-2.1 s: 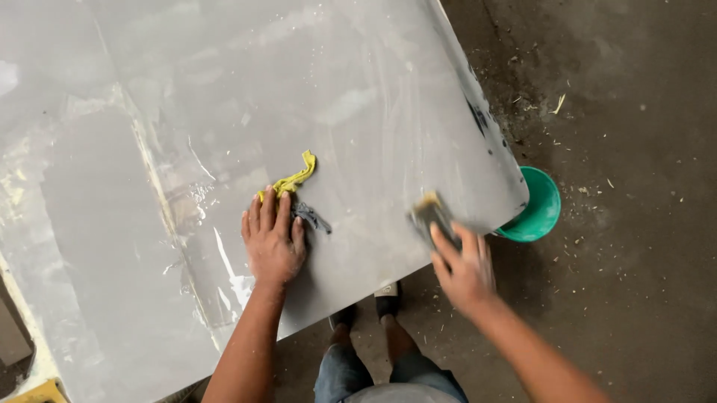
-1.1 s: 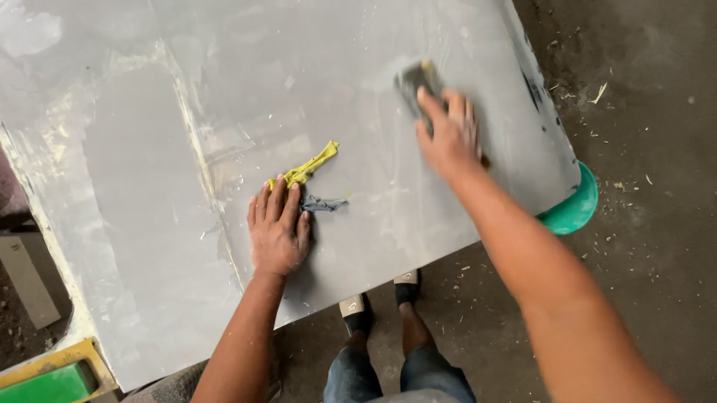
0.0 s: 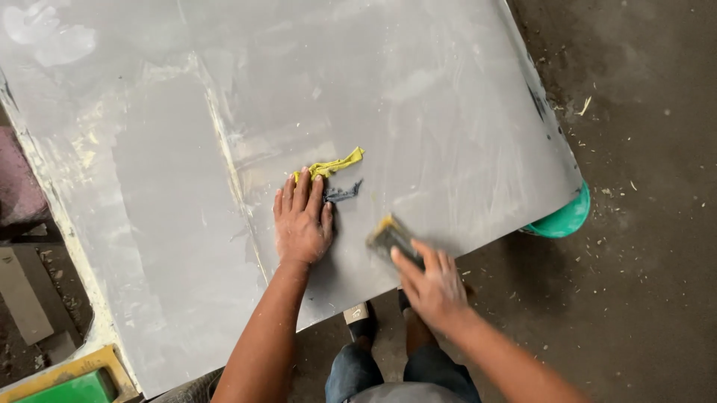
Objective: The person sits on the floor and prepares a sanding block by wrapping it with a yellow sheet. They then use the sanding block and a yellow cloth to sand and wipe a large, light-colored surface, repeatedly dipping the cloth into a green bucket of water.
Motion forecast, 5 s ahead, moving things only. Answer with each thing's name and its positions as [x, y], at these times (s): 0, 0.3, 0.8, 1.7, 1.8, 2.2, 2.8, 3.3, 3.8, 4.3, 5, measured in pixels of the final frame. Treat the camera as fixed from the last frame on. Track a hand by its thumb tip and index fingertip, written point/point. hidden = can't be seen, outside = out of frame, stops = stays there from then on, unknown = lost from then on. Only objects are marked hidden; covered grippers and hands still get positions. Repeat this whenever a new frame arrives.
dark sandpaper-wrapped yellow sanding block: [417, 263] [416, 106] [400, 182] [389, 139] [392, 219] [409, 138] [392, 181] [388, 255] [396, 247] [416, 138] [436, 139]
yellow and grey cloth: [322, 179] [325, 180] [311, 174] [302, 176] [304, 174] [306, 172] [310, 175] [320, 174] [326, 167] [334, 169] [333, 168]
left hand: [326, 205]/[317, 175] [328, 204]/[319, 175] [321, 199]/[309, 173] [313, 198]/[297, 174] [313, 197]/[296, 174] [316, 201]/[302, 174] [319, 205]/[309, 177] [325, 206]/[318, 177] [332, 198]/[326, 170] [339, 200]/[331, 172] [340, 197]/[332, 170]
right hand: [401, 269]/[392, 242] [391, 118]/[391, 86] [380, 191]/[373, 162] [371, 156]/[368, 121] [373, 227]/[366, 197] [389, 149]/[388, 117] [374, 188]/[370, 157] [374, 260]/[365, 233] [382, 257]/[377, 226] [394, 147]/[401, 115] [413, 144]/[420, 113]

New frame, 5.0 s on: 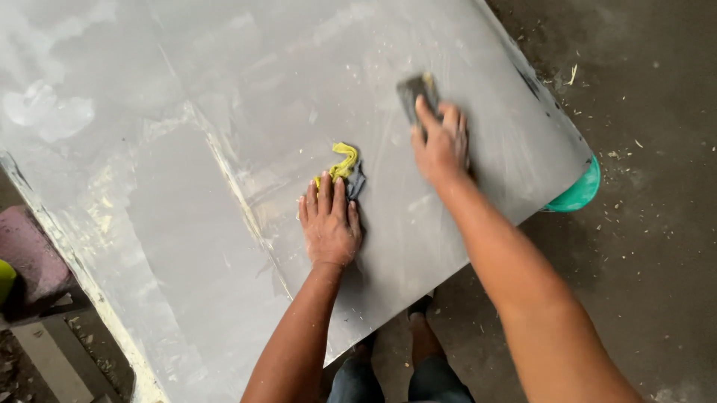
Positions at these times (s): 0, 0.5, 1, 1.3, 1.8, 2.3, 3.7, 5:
dark sandpaper-wrapped yellow sanding block: [436, 129] [436, 126] [444, 239] [454, 84] [468, 191] [422, 198] [367, 171] [350, 109]
yellow and grey cloth: [341, 176] [345, 173] [349, 166] [353, 156] [316, 164] [301, 168] [293, 176] [285, 175]
left hand: [352, 203]/[340, 177] [355, 205]/[342, 178] [360, 194]/[349, 166] [361, 182]/[351, 155] [325, 190]/[310, 164] [308, 190]/[293, 167] [305, 205]/[292, 179] [303, 210]/[290, 183]
right hand: [414, 138]/[416, 107] [417, 135]/[409, 107] [428, 250]/[419, 221] [427, 98]/[428, 66] [450, 204]/[445, 173] [405, 211]/[397, 180] [349, 186]/[339, 155] [336, 130]/[330, 96]

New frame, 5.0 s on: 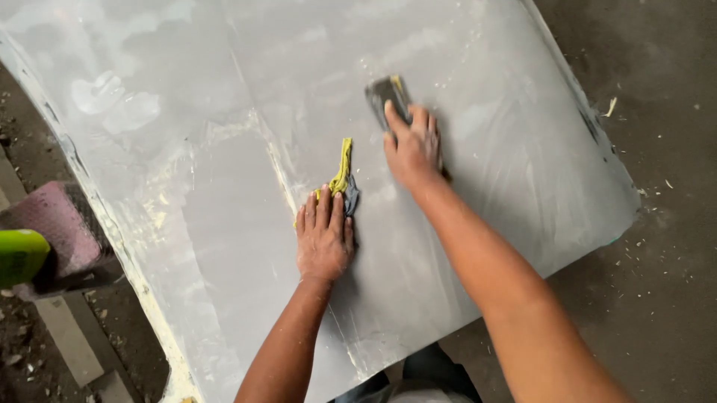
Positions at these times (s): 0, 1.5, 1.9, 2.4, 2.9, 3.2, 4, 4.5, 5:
dark sandpaper-wrapped yellow sanding block: [407, 130] [399, 148] [415, 220] [416, 229] [396, 94] [443, 273] [411, 281] [355, 136] [363, 153]
yellow and grey cloth: [336, 188] [334, 193] [335, 191] [325, 195] [326, 187] [320, 185] [297, 187] [281, 183] [283, 178]
left hand: [351, 224]/[340, 196] [351, 222]/[340, 196] [349, 222]/[340, 196] [334, 220]/[322, 196] [330, 216]/[320, 191] [324, 215]/[314, 190] [298, 206]/[287, 182] [287, 200]/[272, 180] [289, 200]/[275, 178]
right hand: [390, 149]/[389, 115] [382, 163]/[375, 131] [397, 230]/[387, 203] [403, 240]/[391, 211] [378, 110]/[372, 78] [428, 286]/[417, 259] [396, 289]/[385, 261] [343, 153]/[333, 120] [349, 165]/[338, 138]

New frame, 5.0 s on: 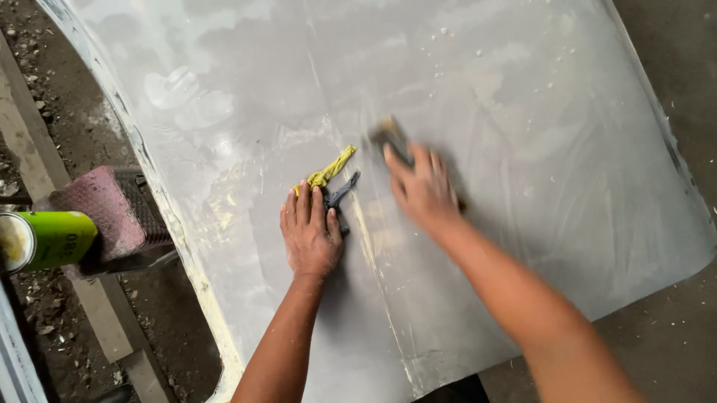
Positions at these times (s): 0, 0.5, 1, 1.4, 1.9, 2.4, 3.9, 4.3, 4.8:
dark sandpaper-wrapped yellow sanding block: [413, 168] [434, 299] [390, 181] [385, 203] [396, 299] [351, 178] [387, 218] [355, 179] [396, 314]
yellow and grey cloth: [325, 188] [322, 188] [314, 186] [311, 183] [312, 188] [302, 184] stops
left hand: [330, 212]/[316, 188] [327, 212]/[313, 188] [321, 207]/[303, 187] [319, 203]/[301, 183] [316, 202]/[299, 182] [307, 202]/[291, 182] stops
right hand: [397, 180]/[388, 150] [416, 307]/[409, 278] [369, 194]/[371, 155] [365, 214]/[367, 175] [376, 295]/[379, 258] [335, 187]/[338, 148] [366, 233]/[365, 194] [338, 186]/[342, 148] [375, 323]/[379, 286]

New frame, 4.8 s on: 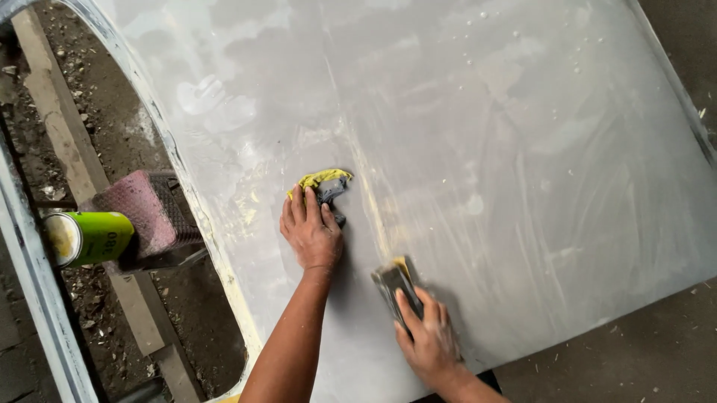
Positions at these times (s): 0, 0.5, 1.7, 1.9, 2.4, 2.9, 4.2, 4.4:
dark sandpaper-wrapped yellow sanding block: [416, 313] [412, 228] [419, 241] [433, 306] [423, 258] [435, 244] [451, 166] [463, 212]
yellow and grey cloth: [322, 190] [322, 190] [339, 252] [338, 251] [338, 249] [371, 255] [384, 218] [384, 222]
left hand: [324, 209]/[309, 190] [326, 210]/[310, 192] [352, 277]/[337, 256] [351, 277]/[336, 257] [351, 275]/[336, 255] [391, 284]/[378, 258] [402, 235]/[395, 209] [399, 233]/[391, 208]
right hand: [395, 322]/[398, 285] [391, 249]/[393, 212] [404, 256]/[402, 224] [418, 320]/[416, 285] [407, 274]/[404, 239] [416, 260]/[416, 227] [439, 188]/[427, 159] [448, 226]/[436, 198]

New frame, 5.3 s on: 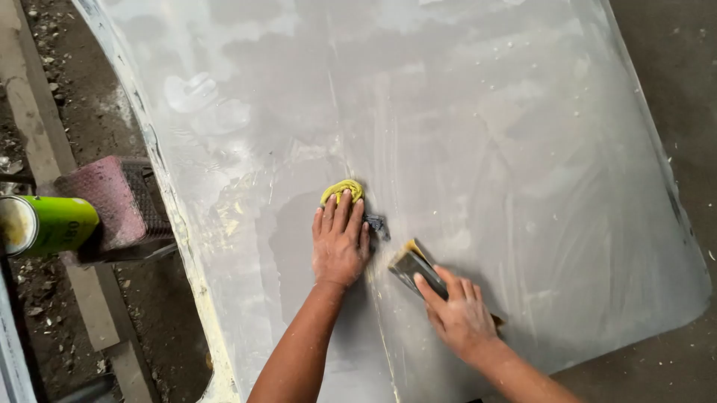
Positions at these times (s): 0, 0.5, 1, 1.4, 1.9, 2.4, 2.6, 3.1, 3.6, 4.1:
dark sandpaper-wrapped yellow sanding block: [443, 289] [413, 108] [421, 174] [452, 238] [426, 102] [446, 184] [437, 74] [466, 234] [442, 167] [431, 56]
yellow and grey cloth: [350, 206] [337, 195] [341, 183] [342, 184] [347, 189] [344, 185] [348, 187] [355, 162] [346, 154] [353, 153]
left hand: [364, 225]/[357, 200] [358, 223]/[353, 199] [358, 210]/[352, 184] [358, 210]/[351, 185] [360, 213]/[354, 188] [360, 212]/[354, 185] [362, 211]/[357, 185] [371, 187]/[366, 159] [363, 179]/[357, 152] [367, 176]/[360, 149]
right hand: [427, 292]/[414, 262] [398, 129]/[389, 95] [408, 190]/[392, 164] [437, 249]/[420, 222] [401, 116]/[395, 88] [422, 193]/[410, 168] [409, 88]/[404, 61] [441, 236]/[433, 211] [421, 178]/[410, 154] [405, 77]/[398, 47]

